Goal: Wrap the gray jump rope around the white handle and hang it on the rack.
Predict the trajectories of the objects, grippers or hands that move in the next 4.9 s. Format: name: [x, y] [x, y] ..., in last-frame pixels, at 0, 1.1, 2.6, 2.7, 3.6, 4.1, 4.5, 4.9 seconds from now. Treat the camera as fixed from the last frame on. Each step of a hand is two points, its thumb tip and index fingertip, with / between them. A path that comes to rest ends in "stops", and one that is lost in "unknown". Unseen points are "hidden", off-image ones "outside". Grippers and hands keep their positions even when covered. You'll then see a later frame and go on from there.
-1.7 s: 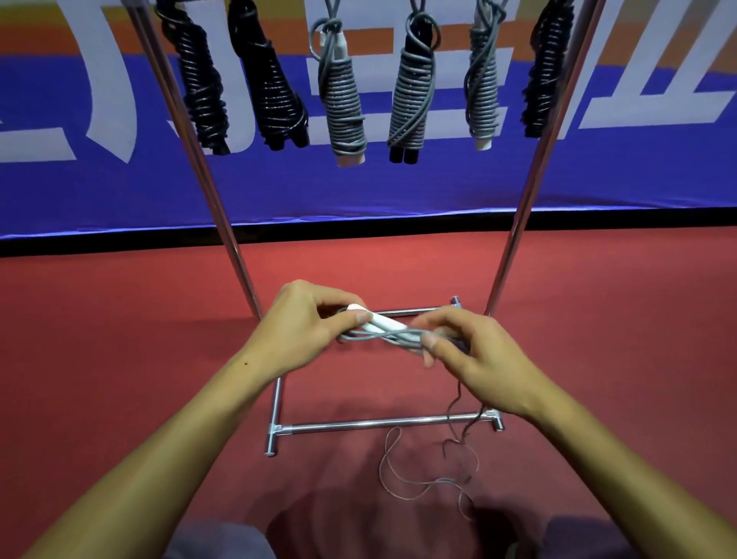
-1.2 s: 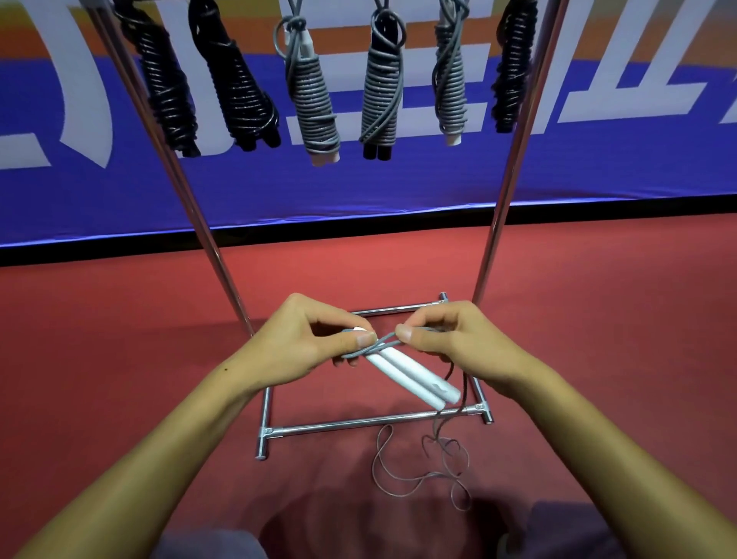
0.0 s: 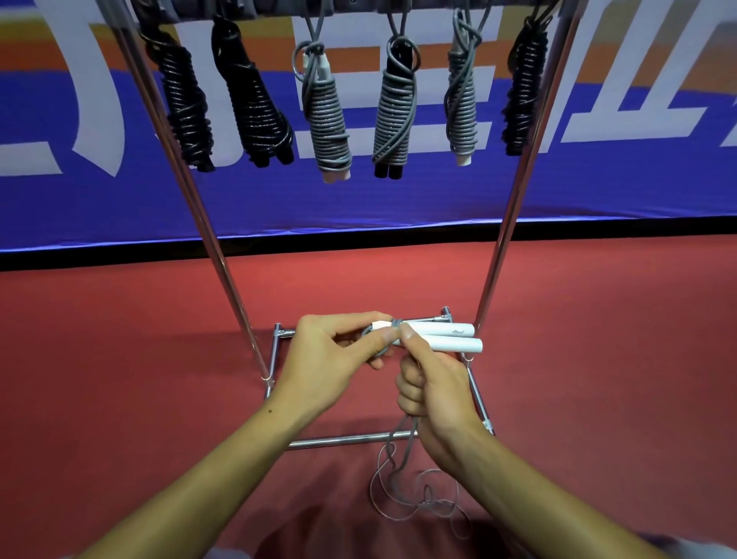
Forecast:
gray jump rope with white handles: [424, 335] [406, 331] [420, 390] [430, 402] [404, 328] [416, 343] [406, 333] [399, 333]
left hand: [393, 330]/[397, 326] [364, 328]/[373, 317] [386, 371]/[399, 363] [390, 379]/[404, 365] [362, 335]/[370, 322] [378, 347]/[391, 333] [372, 338]/[384, 334] [369, 338]/[381, 328]
right hand: [401, 329]/[403, 349] [385, 347]/[378, 351] [413, 360]/[414, 363] [410, 364]/[422, 364] [377, 345]/[371, 348] [386, 360]/[389, 390] [377, 351]/[379, 380] [394, 364]/[392, 375]

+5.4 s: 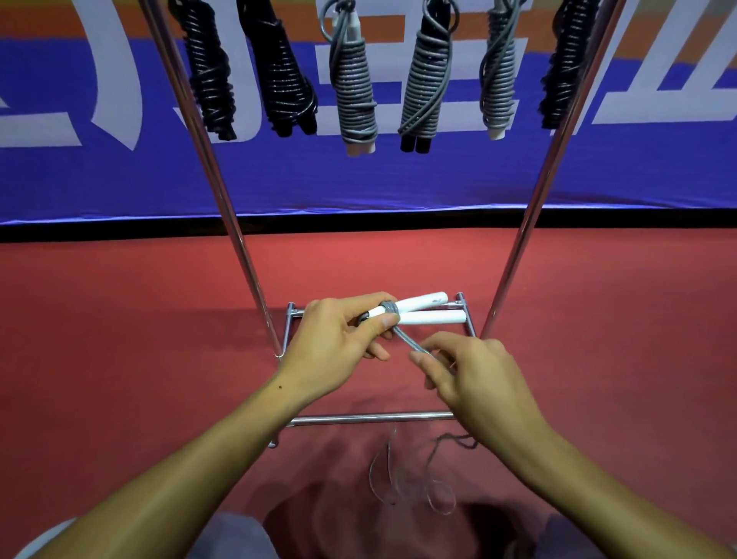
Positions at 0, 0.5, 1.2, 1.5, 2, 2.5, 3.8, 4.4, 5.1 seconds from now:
gray jump rope with white handles: [411, 311] [415, 339] [443, 386] [444, 376] [453, 381] [441, 316] [407, 286] [403, 289] [406, 307]
left hand: [386, 315]/[397, 308] [393, 334]/[404, 337] [398, 367]/[420, 359] [401, 355]/[418, 345] [405, 356]/[401, 345] [391, 312]/[386, 301] [383, 304]/[396, 281] [372, 304]/[382, 276] [382, 317]/[397, 302]
right hand: [416, 357]/[430, 371] [426, 358]/[441, 364] [427, 361]/[438, 352] [432, 349]/[437, 351] [437, 346]/[439, 355] [415, 343]/[404, 337] [410, 343]/[414, 340] [418, 340]/[401, 361] [417, 357]/[433, 340]

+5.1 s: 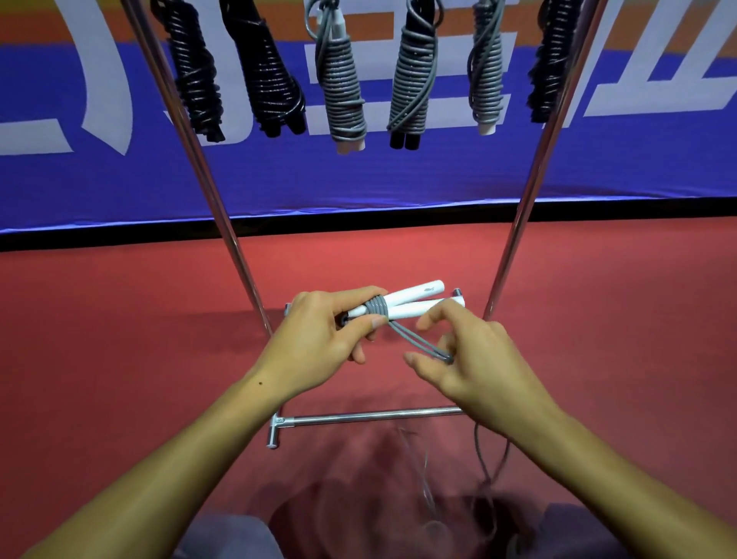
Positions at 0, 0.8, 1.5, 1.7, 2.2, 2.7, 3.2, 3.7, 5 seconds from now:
gray jump rope with white handles: [400, 304] [415, 377] [441, 394] [447, 379] [431, 308] [425, 311] [407, 291] [411, 309] [419, 403]
left hand: [376, 315]/[391, 299] [391, 371]/[410, 359] [400, 383]/[397, 361] [397, 368]/[395, 345] [389, 319]/[382, 300] [395, 329]/[400, 282] [377, 308]/[385, 277] [380, 320]/[392, 286] [385, 388]/[411, 366]
right hand: [412, 353]/[427, 336] [416, 368]/[430, 352] [426, 355]/[448, 377] [436, 351]/[427, 354] [411, 335]/[403, 331] [412, 322]/[411, 354] [411, 334]/[410, 331] [413, 356]/[393, 351] [418, 388]/[427, 374]

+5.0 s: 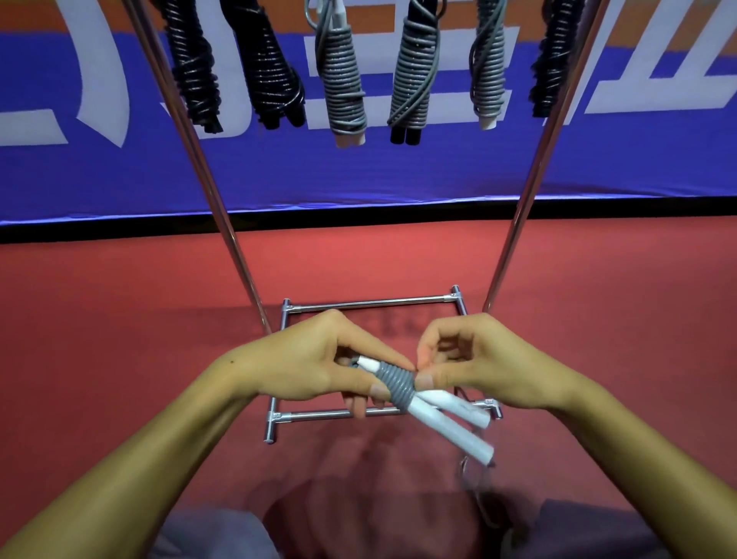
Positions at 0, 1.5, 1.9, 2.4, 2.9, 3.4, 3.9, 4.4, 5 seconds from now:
gray jump rope with white handles: [417, 399] [424, 313] [424, 312] [402, 290] [408, 294] [409, 301] [404, 316] [405, 332] [413, 379]
left hand: [382, 384]/[409, 362] [388, 322]/[388, 299] [395, 334]/[408, 285] [377, 308]/[388, 271] [382, 311]/[395, 271] [384, 316]/[397, 278] [381, 326]/[395, 307] [384, 338]/[395, 332] [391, 378]/[412, 369]
right hand: [416, 385]/[425, 371] [413, 325]/[402, 320] [417, 321]/[439, 353] [411, 337]/[410, 329] [422, 329]/[406, 332] [423, 338]/[436, 334] [416, 337]/[415, 328] [414, 350]/[438, 354] [428, 369]/[424, 367]

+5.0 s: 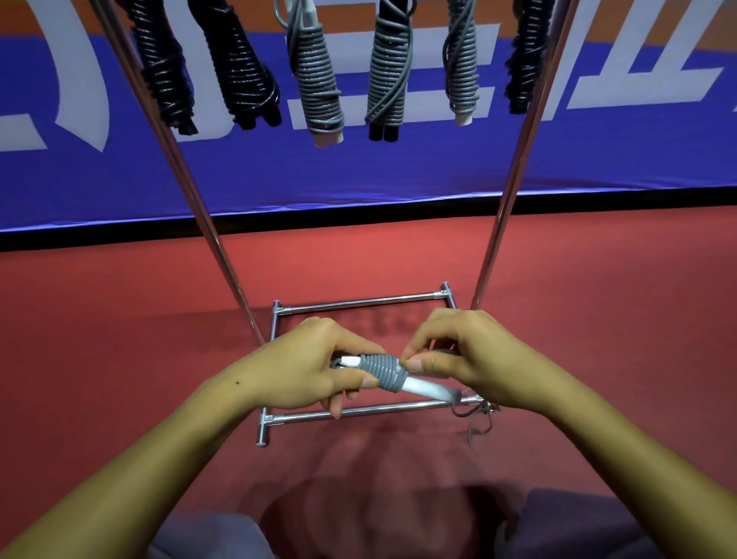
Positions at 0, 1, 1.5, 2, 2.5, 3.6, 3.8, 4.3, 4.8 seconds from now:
gray jump rope with white handles: [396, 377] [403, 313] [400, 298] [393, 313] [390, 296] [378, 318] [383, 332] [389, 386] [404, 416]
left hand: [374, 377]/[395, 367] [363, 327]/[380, 299] [371, 317]/[382, 280] [374, 340]/[393, 283] [368, 324]/[383, 271] [356, 336]/[378, 316] [361, 346]/[381, 334] [363, 392]/[390, 385] [369, 418]/[401, 409]
right hand: [411, 366]/[407, 364] [409, 323]/[403, 313] [396, 309]/[409, 326] [394, 320]/[419, 348] [418, 314]/[415, 317] [398, 331]/[409, 327] [404, 337]/[416, 327] [399, 391]/[408, 364] [413, 401]/[420, 384]

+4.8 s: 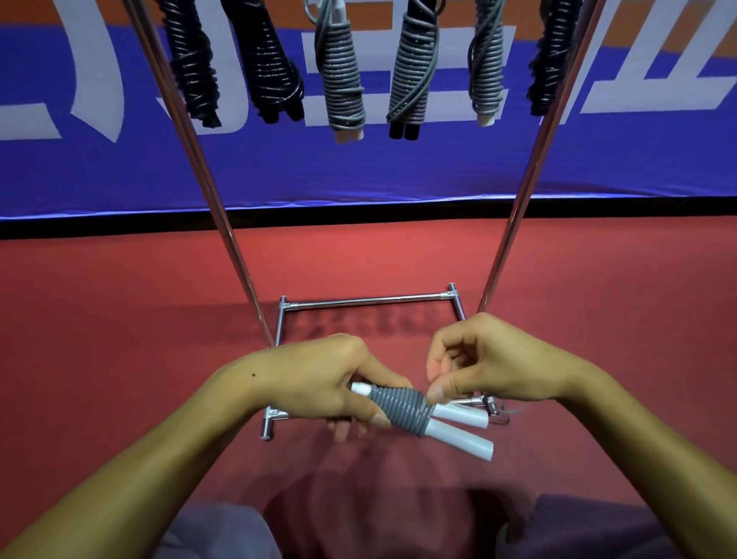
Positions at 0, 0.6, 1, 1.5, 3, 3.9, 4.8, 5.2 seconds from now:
gray jump rope with white handles: [419, 413] [422, 369] [415, 336] [417, 311] [402, 304] [390, 320] [407, 398] [407, 394]
left hand: [385, 413]/[416, 405] [381, 382]/[415, 347] [377, 357]/[405, 318] [383, 334]/[401, 292] [379, 321]/[401, 272] [370, 333]/[391, 312] [380, 397]/[419, 381] [373, 396]/[416, 370]
right hand: [429, 398]/[436, 382] [418, 337]/[428, 339] [430, 343]/[420, 315] [434, 315]/[435, 336] [423, 331]/[409, 338] [414, 334]/[430, 332] [428, 411]/[432, 391] [427, 385]/[424, 373]

